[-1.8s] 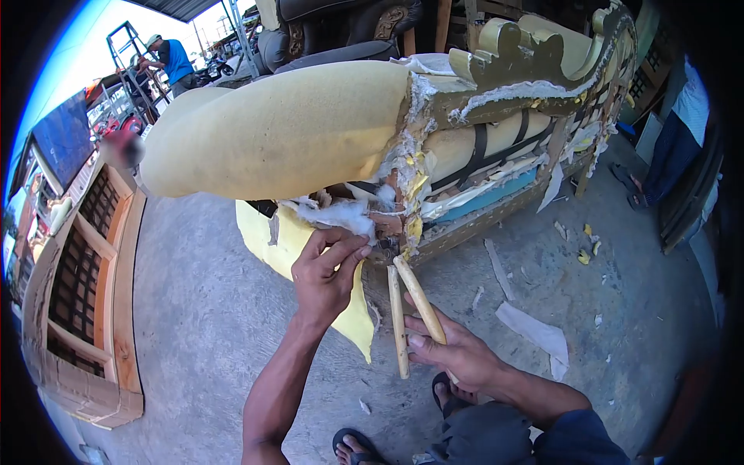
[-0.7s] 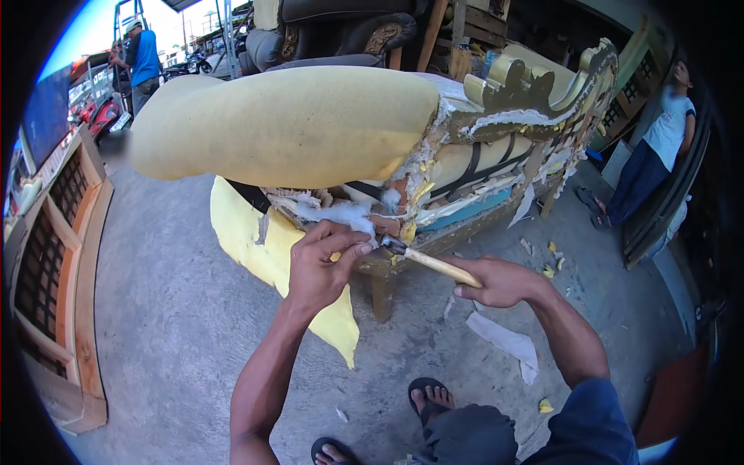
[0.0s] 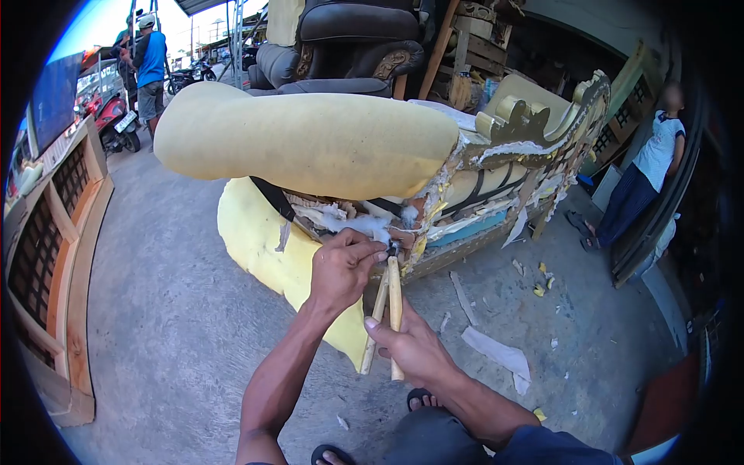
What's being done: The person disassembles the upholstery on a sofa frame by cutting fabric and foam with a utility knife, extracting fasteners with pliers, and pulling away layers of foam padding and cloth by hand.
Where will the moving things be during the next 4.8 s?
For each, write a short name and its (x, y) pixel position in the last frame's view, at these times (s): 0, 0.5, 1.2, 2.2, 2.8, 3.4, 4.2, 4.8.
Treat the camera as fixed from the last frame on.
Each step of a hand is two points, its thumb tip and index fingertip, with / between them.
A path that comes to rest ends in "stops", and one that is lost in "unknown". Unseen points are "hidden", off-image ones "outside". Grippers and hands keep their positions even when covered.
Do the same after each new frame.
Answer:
pliers with long cream handles: (387, 305) (437, 270) (387, 296) (421, 265) (389, 312) (457, 271) (400, 304) (359, 306)
tuft of white upholstery stuffing: (378, 234) (380, 238) (384, 243) (384, 243) (384, 243) (396, 246) (378, 231) (364, 223)
left hand: (380, 254)/(382, 243) (380, 259)/(384, 252) (393, 287)/(401, 269) (345, 239)/(356, 243) (374, 237)/(378, 252) (380, 242)/(374, 262) (374, 242)/(370, 255) (299, 93)/(287, 104)
right hand: (372, 318)/(378, 293) (458, 299)/(447, 268) (400, 309)/(382, 285) (442, 269)/(435, 251) (422, 356)/(402, 322) (442, 305)/(445, 283) (386, 311)/(382, 300) (355, 272)/(367, 292)

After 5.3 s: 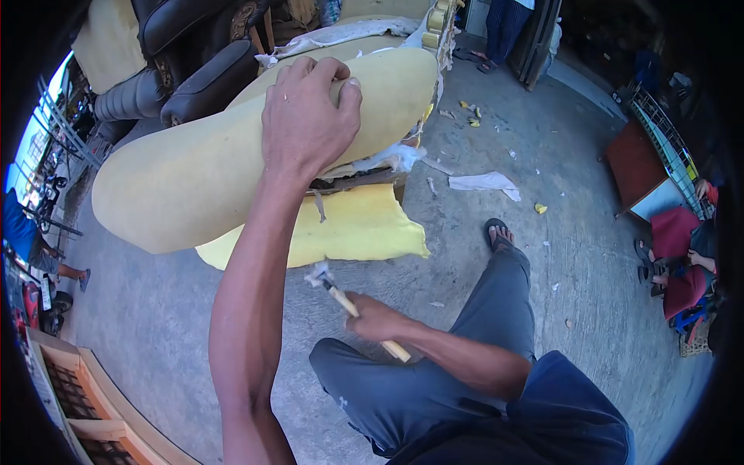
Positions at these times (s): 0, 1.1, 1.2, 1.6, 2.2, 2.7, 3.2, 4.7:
pliers with long cream handles: (355, 310) (411, 210) (428, 198) (393, 302) (419, 207) (410, 354) (464, 338) (475, 302)
tuft of white upholstery stuffing: (317, 274) (393, 160) (395, 161) (355, 261) (396, 157) (375, 323) (439, 304) (446, 265)
left hand: (353, 81)/(340, 74) (342, 72)/(335, 73) (345, 74)/(337, 74) (345, 76)/(336, 76) (343, 74)/(337, 75) (345, 80)/(339, 80) (331, 212)/(309, 213) (268, 179)/(275, 181)
right hand: (345, 322)/(345, 307) (392, 193)/(400, 205) (395, 199)/(404, 209) (384, 288)/(387, 286) (393, 191)/(401, 180) (386, 353)/(387, 344) (450, 331)/(446, 324) (459, 303)/(456, 290)

